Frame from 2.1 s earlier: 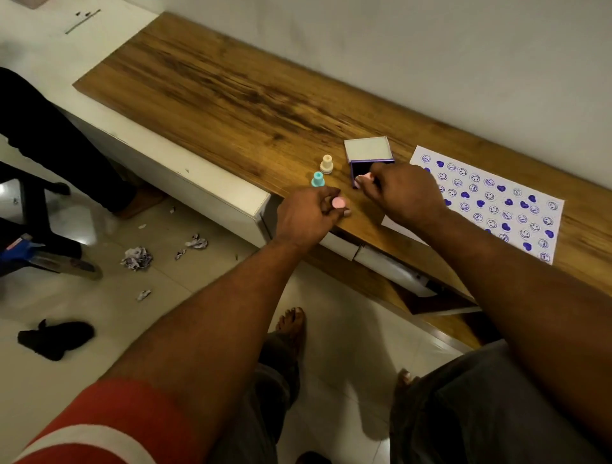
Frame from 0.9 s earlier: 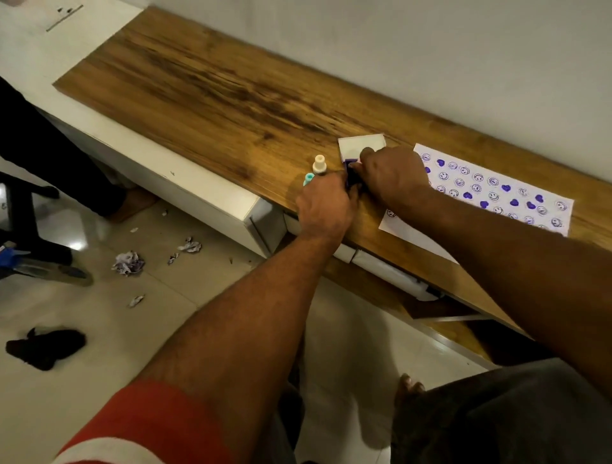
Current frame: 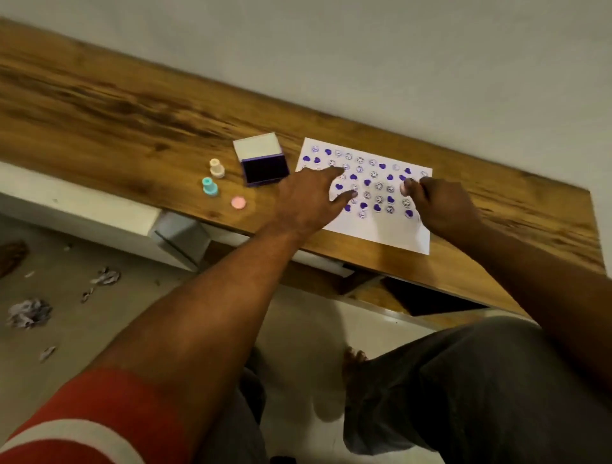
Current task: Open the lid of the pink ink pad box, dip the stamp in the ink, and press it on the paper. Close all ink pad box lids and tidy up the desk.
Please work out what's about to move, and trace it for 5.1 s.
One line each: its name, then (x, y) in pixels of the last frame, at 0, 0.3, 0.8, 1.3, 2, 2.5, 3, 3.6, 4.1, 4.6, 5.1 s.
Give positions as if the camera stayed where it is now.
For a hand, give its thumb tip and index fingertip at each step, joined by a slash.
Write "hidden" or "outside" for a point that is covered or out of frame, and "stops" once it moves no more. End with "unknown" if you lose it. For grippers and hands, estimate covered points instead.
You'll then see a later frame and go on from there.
pink stamp: (405, 188) (391, 215) (374, 209) (394, 195) (424, 175) (393, 164) (338, 159) (237, 194) (233, 199) hidden hidden
left hand: (355, 189)/(337, 162) (380, 236)/(364, 190) (380, 236)/(361, 192) (380, 235)/(361, 190) (368, 210)/(341, 171) (287, 167)/(274, 161) (205, 139)/(206, 150) (244, 207)/(229, 189) (238, 206)/(227, 191) (238, 207)/(224, 195) (259, 199)/(246, 174)
right hand: (408, 179)/(413, 202) (390, 212)/(407, 226) (370, 206)/(386, 214) (367, 213)/(378, 208) (434, 166)/(417, 183) (397, 161)/(388, 172) (336, 154)/(345, 154) (238, 198)/(235, 185) (231, 196)/(235, 190) (235, 196)/(239, 185) (251, 150)/(258, 131)

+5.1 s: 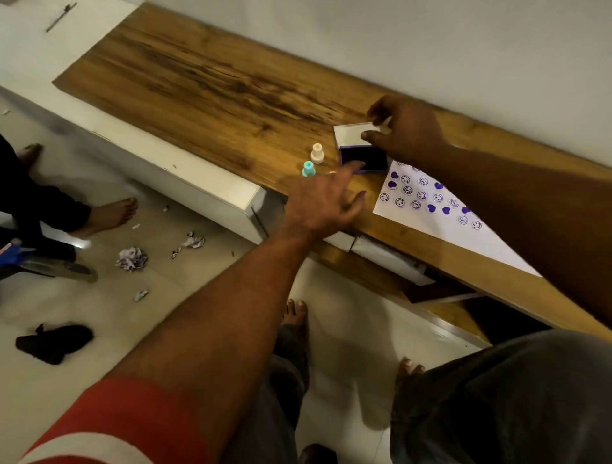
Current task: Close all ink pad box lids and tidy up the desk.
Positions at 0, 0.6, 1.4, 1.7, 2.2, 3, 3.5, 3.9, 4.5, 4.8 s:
purple ink pad with white lid: (361, 148) (361, 149) (358, 160) (358, 155) (365, 158) (378, 157) (380, 156) (381, 158) (367, 152) (352, 150)
left hand: (362, 188)/(352, 160) (393, 199)/(366, 201) (388, 199)/(368, 190) (385, 201)/(364, 195) (391, 192)/(370, 195) (368, 151)/(342, 137) (363, 150)/(338, 136) (363, 154)/(340, 139) (326, 30)/(308, 37) (294, 33)/(288, 41)
right hand: (361, 136)/(370, 117) (361, 147)/(358, 113) (360, 177)/(363, 157) (356, 167)/(358, 144) (360, 170)/(363, 148) (375, 181)/(382, 147) (376, 178)/(379, 144) (379, 181)/(380, 148) (355, 146)/(382, 135) (334, 156)/(363, 141)

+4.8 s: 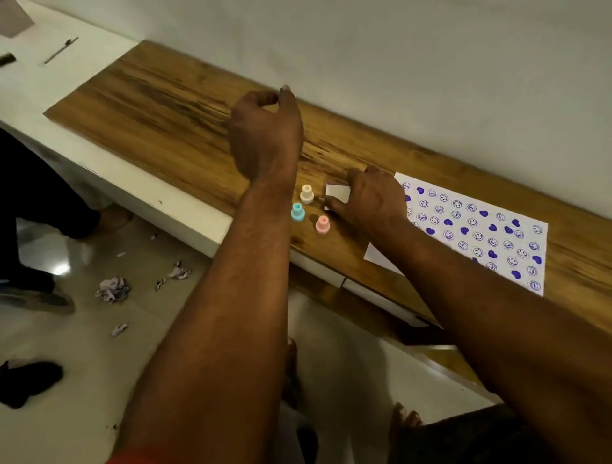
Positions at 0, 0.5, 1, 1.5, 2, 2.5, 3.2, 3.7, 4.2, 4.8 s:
purple ink pad with white lid: (338, 195) (381, 152) (374, 155) (373, 153) (373, 153) (375, 153) (371, 156) (371, 156) (371, 156) (379, 158)
cream stamp: (307, 194) (307, 194) (307, 194) (307, 194) (353, 133) (364, 132) stops
turquoise stamp: (297, 211) (297, 211) (297, 211) (297, 211) (299, 198) (301, 195) (309, 188) (340, 152) (353, 145) (353, 145)
left hand: (281, 85)/(276, 91) (264, 152)/(257, 158) (270, 173)/(262, 172) (282, 215)/(269, 198) (301, 203)/(288, 190) (303, 200)/(290, 189) (310, 193)/(298, 182) (315, 190)/(289, 169) stops
right hand: (321, 198)/(352, 183) (372, 175)/(385, 128) (372, 180)/(376, 132) (311, 193)/(305, 171) (348, 141)/(358, 132) (368, 172)/(385, 129) (340, 163)/(346, 147) (336, 158)/(341, 145) (359, 132)/(375, 118) (369, 179)/(390, 136)

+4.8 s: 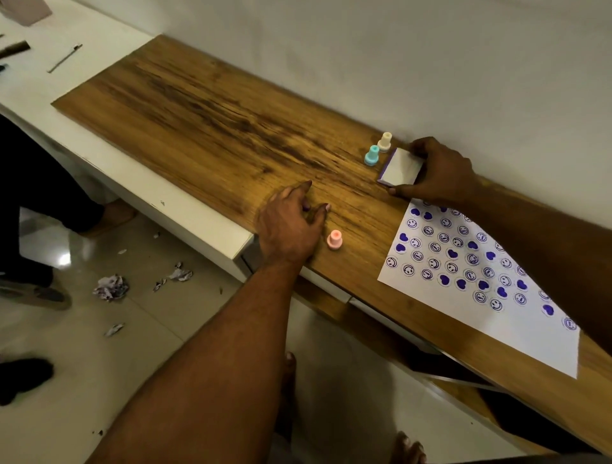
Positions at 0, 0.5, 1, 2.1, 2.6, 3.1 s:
pink stamp: (335, 239) (335, 239) (357, 173) (370, 168) stops
stamped sheet of paper: (473, 272) (473, 272) (473, 272) (524, 275) (559, 270) (560, 257)
left hand: (326, 202)/(305, 179) (324, 201)/(305, 179) (313, 200)/(304, 180) (395, 269)/(361, 207) (406, 260)/(361, 208) (403, 247)/(360, 209)
right hand: (388, 192)/(413, 147) (349, 236)/(353, 205) (352, 176)/(363, 166) (586, 275)/(578, 252) (601, 270)/(593, 255) (594, 268)/(592, 244)

